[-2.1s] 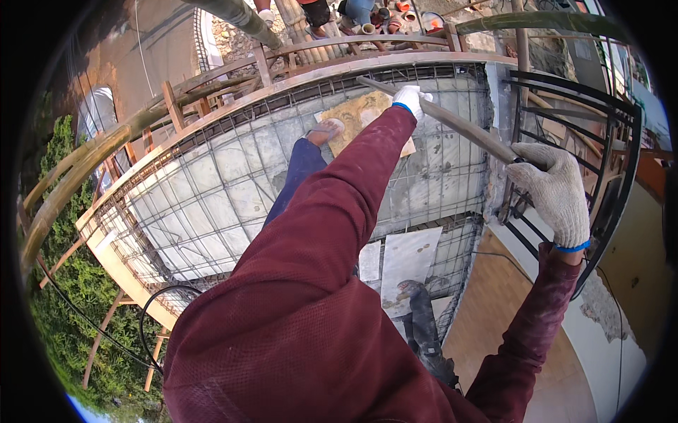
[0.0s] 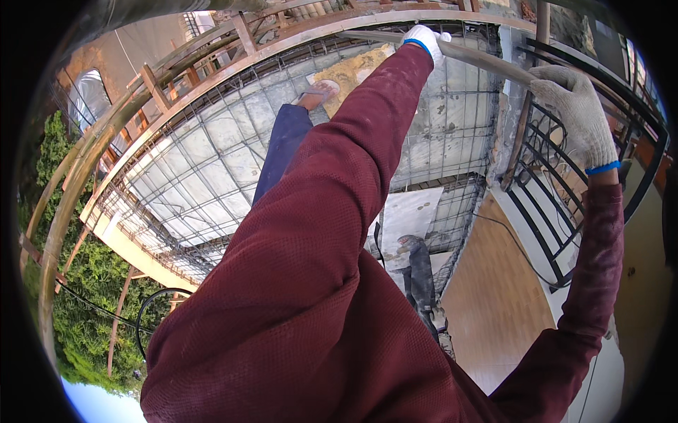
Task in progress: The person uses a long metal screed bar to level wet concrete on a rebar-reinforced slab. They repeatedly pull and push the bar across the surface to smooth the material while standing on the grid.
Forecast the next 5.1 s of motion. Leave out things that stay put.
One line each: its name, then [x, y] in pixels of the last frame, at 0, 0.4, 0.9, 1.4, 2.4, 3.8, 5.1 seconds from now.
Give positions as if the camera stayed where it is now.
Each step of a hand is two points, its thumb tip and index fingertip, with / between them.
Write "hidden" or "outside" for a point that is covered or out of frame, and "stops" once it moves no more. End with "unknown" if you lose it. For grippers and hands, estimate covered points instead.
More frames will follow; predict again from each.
long grey metal pipe: [466, 55] [444, 36] [417, 96] [425, 61] [402, 133] [446, 11] [401, 94]
left hand: [440, 43]/[439, 45] [409, 27]/[415, 30] [393, 48]/[394, 55] [399, 32]/[404, 38] [397, 103]/[399, 109] [446, 41]/[436, 26] [412, 75]/[423, 88]
right hand: [531, 86]/[529, 76] [498, 48]/[504, 32] [462, 153]/[468, 132] [476, 103]/[466, 73] [428, 209]/[433, 182] unknown

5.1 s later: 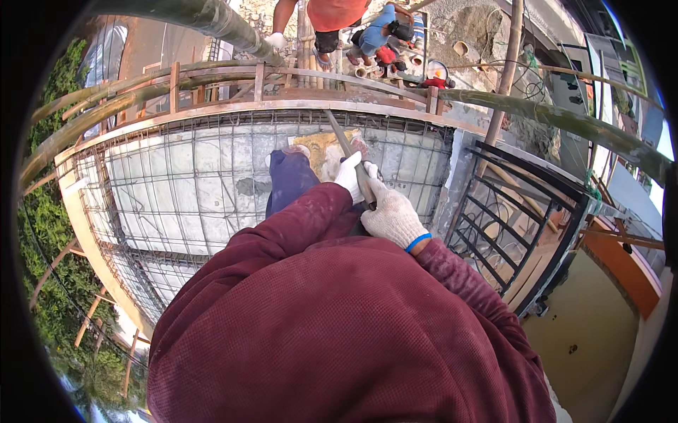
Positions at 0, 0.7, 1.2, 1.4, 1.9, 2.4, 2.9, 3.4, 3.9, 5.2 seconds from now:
long grey metal pipe: [353, 164] [356, 150] [387, 143] [394, 141] [389, 136] [376, 149] [298, 186] [340, 169] [310, 187] [346, 296]
left hand: [366, 154]/[371, 165] [389, 140]/[396, 147] [406, 130]/[411, 138] [412, 127]/[418, 138] [422, 129]/[430, 140] [393, 137]/[396, 147] [297, 198]/[305, 200] [348, 180]/[349, 188] [312, 230]/[317, 231] [267, 256]/[260, 248]
right hand: [370, 211]/[372, 183] [397, 192]/[395, 156] [440, 174]/[424, 145] [448, 172]/[426, 144] [449, 172]/[426, 146] [416, 192]/[399, 163] [294, 238]/[300, 221] [336, 156]/[333, 160] [297, 190]/[297, 190] [516, 365]/[515, 355]

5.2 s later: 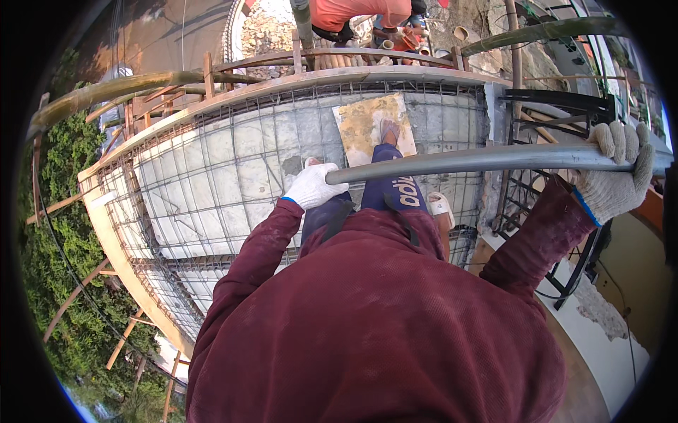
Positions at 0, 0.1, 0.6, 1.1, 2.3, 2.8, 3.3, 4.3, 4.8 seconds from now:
long grey metal pipe: [466, 161] [476, 159] [351, 161] [415, 159] [437, 111] [435, 114] [421, 122] [371, 150] [363, 157]
left hand: [342, 189]/[332, 184] [353, 194]/[340, 190] [348, 225]/[341, 225] [366, 200]/[360, 196] [420, 91]/[422, 97] [427, 95]/[427, 100] [418, 104]/[419, 109] [382, 151]/[379, 154] [375, 169]/[370, 171]
right hand: [642, 144]/[636, 134] [636, 129]/[630, 124] [367, 110]/[370, 111] [442, 133]/[442, 120] [488, 132]/[480, 121] [493, 140]/[484, 123] [471, 158]/[468, 142] [373, 210]/[385, 205] [367, 225]/[375, 219]

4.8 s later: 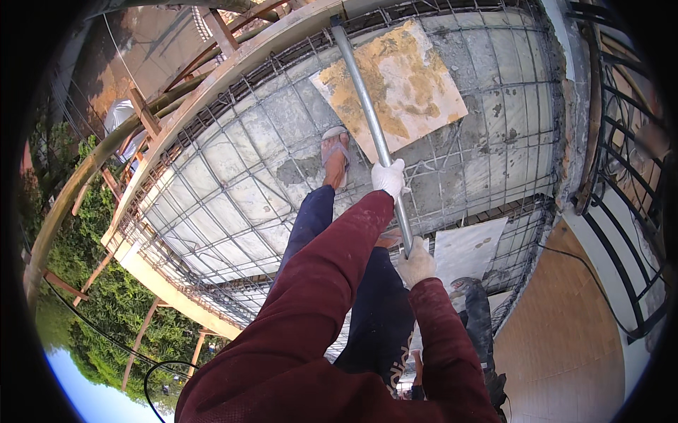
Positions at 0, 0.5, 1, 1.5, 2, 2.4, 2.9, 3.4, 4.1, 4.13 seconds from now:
long grey metal pipe: [379, 143] [384, 120] [384, 122] [403, 141] [347, 158] [399, 152] [409, 113] stops
left hand: [402, 161]/[395, 164] [411, 157]/[407, 134] [405, 170]/[417, 141] [405, 161]/[409, 157] [342, 200]/[356, 181] [393, 241]/[382, 210] [184, 244]/[180, 231] [239, 220]/[246, 183] unknown
right hand: [404, 253]/[415, 238] [413, 211]/[432, 194] [414, 199]/[429, 183] [434, 232]/[444, 225] [346, 285]/[349, 276] [418, 253]/[423, 245] [424, 253]/[431, 245] [528, 349]/[533, 334] unknown

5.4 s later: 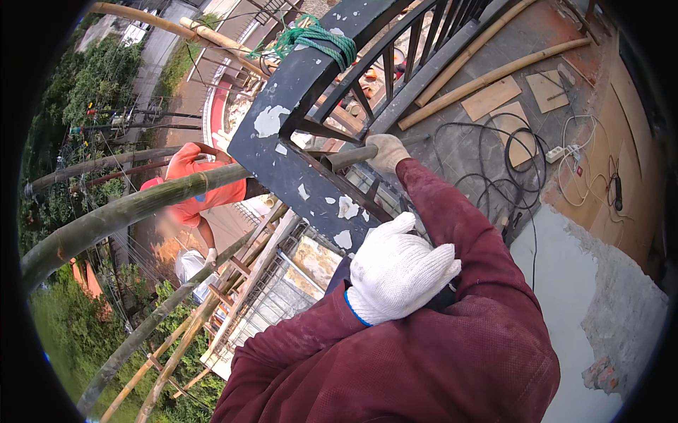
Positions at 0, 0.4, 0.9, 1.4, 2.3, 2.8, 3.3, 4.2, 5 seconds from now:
long grey metal pipe: [352, 157] [521, 145] [322, 397] outside [254, 366] [268, 340] [250, 305] [279, 301] [331, 286]
left hand: [446, 265]/[449, 251] [453, 245]/[445, 231] [297, 419]/[420, 359] [236, 421]/[229, 405] [281, 383]/[280, 374] [287, 329]/[287, 325] [269, 293]/[271, 290] [297, 300]/[300, 300] [343, 305]/[346, 295]
right hand: [367, 154]/[367, 147] [551, 36]/[568, 86] unknown

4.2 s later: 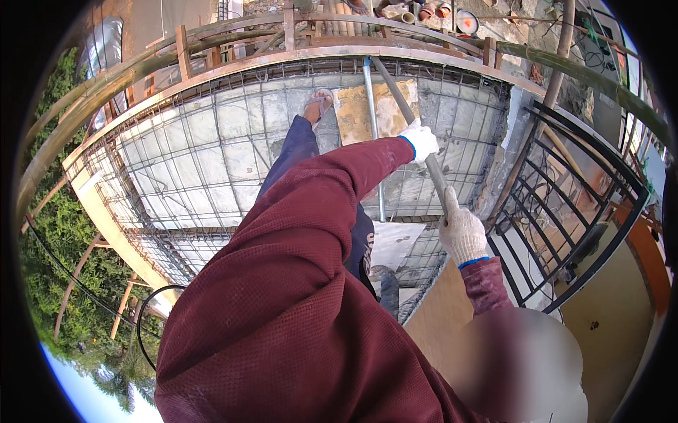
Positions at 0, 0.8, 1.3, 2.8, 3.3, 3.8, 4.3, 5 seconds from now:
long grey metal pipe: [374, 129] [374, 129] [374, 129] [451, 235] [457, 205] [485, 199] hidden hidden
long grey metal pipe: [422, 140] [393, 149] [378, 135] [341, 157] [337, 152] [340, 155] [385, 157] [371, 147]
left hand: [426, 153]/[427, 155] [391, 179]/[397, 170] [394, 172]/[408, 156] [355, 132]/[351, 140] [346, 134]/[344, 142] [346, 143]/[345, 150] [382, 143]/[377, 149] [374, 110]/[369, 115]
right hand: [447, 219]/[453, 187] [407, 223]/[410, 210] [386, 203]/[389, 195] [394, 262]/[394, 265] [399, 218]/[399, 219] [448, 197]/[447, 198] [394, 228]/[400, 208] [374, 245]/[386, 223]

